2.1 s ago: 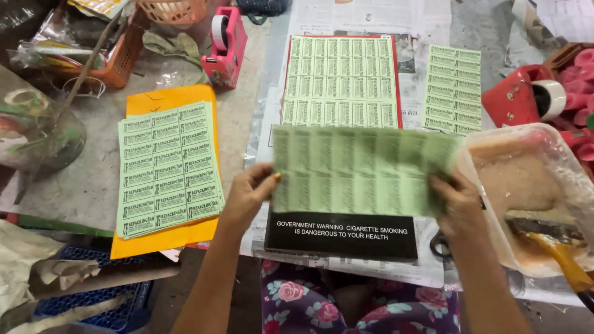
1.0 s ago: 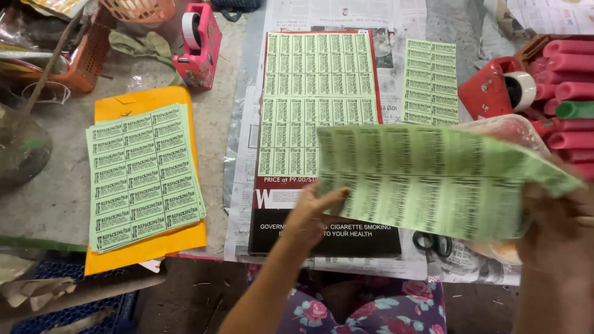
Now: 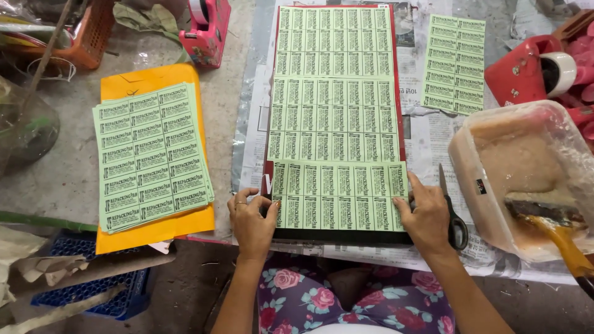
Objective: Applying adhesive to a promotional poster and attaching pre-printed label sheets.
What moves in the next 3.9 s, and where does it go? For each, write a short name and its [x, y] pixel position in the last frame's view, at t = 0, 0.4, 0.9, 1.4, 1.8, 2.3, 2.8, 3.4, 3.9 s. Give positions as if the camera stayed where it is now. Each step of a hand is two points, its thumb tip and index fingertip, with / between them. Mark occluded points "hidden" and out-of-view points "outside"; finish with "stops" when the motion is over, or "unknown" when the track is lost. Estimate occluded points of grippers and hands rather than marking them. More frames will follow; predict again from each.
left hand: [277, 205]/[270, 207] [289, 194]/[283, 177] [315, 207]/[297, 181] [314, 205]/[296, 181] [313, 205]/[295, 180] [311, 204]/[294, 178] [305, 198]/[289, 171] [276, 223]/[279, 183] [243, 234]/[245, 220]
right hand: [394, 200]/[409, 174] [373, 199]/[378, 175] [357, 207]/[370, 178] [356, 207]/[369, 179] [354, 207]/[367, 178] [353, 206]/[367, 177] [309, 210]/[312, 182] [382, 223]/[377, 196] [289, 243]/[283, 220]

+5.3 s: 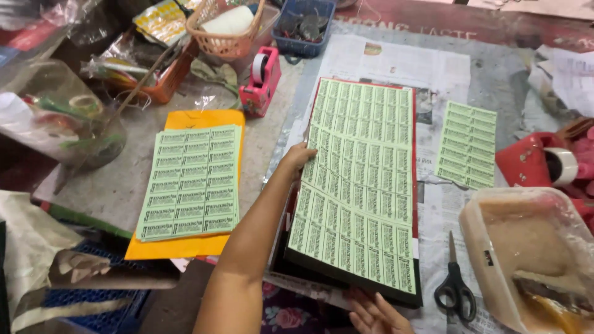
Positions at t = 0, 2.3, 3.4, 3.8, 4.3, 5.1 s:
yellow-handled glue brush: [562, 308] hidden [564, 297] outside [584, 290] outside
right hand: [377, 295]/[361, 286] [323, 260]/[308, 248] [565, 323]/[567, 311] outside outside outside

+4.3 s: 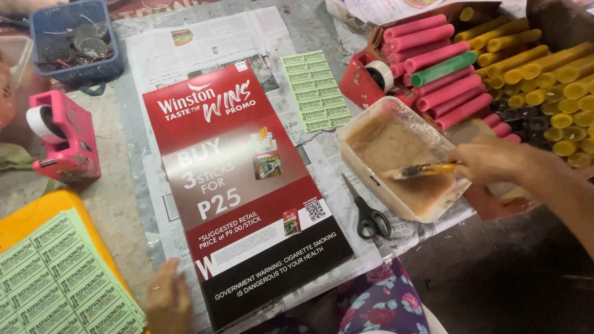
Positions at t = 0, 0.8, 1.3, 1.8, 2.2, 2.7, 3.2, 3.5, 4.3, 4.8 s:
yellow-handled glue brush: [434, 170] [439, 156] [449, 150] [438, 150] [416, 119] [205, 124] [184, 98] [204, 148] [158, 105] [190, 123]
left hand: [176, 277]/[171, 261] [201, 282]/[190, 263] [205, 267]/[192, 252] [225, 270]/[203, 252] [227, 270]/[206, 252] [227, 271]/[206, 254] [230, 268]/[208, 254] [228, 266]/[210, 253] [235, 267]/[216, 254] [237, 265]/[214, 253]
right hand: [460, 168]/[464, 177] [465, 168]/[457, 158] [470, 168]/[471, 153] [460, 166]/[459, 154] [438, 139]/[432, 134] [218, 122]/[224, 125] [206, 101]/[212, 103] [216, 136]/[225, 142] [175, 110]/[182, 122] [208, 121]/[221, 129]

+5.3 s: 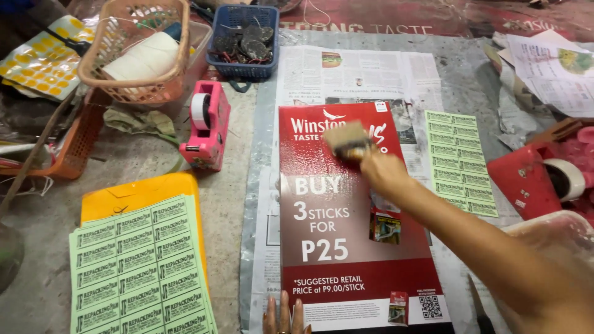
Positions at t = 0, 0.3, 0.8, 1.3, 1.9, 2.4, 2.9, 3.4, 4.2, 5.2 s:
yellow-handled glue brush: [355, 148] [390, 184] [385, 122] [430, 272] [379, 304] [314, 203] [403, 318] [403, 227] outside [414, 275]
left hand: [310, 321]/[298, 301] [311, 320]/[297, 302] [310, 320]/[296, 302] [313, 328]/[306, 312] outside outside outside outside outside outside
right hand: [370, 161]/[370, 165] [421, 201]/[408, 192] [399, 136]/[398, 138] [480, 299]/[449, 271] [415, 317]/[394, 288] [325, 225]/[330, 226] outside/[426, 326] [422, 247]/[424, 250] outside [440, 303]/[440, 290]

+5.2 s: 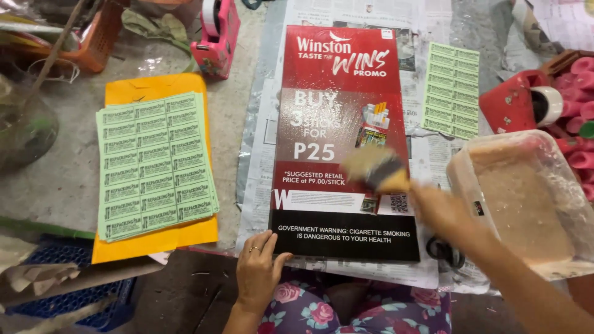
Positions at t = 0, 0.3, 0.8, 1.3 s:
yellow-handled glue brush: [390, 177] [332, 141] [328, 215] [361, 232]
left hand: [290, 253]/[276, 233] [289, 252]/[275, 234] [280, 252]/[272, 243] [271, 252]/[272, 241]
right hand: [407, 199]/[410, 192] [349, 159]/[353, 155] [357, 225]/[352, 213] [401, 239]/[385, 229]

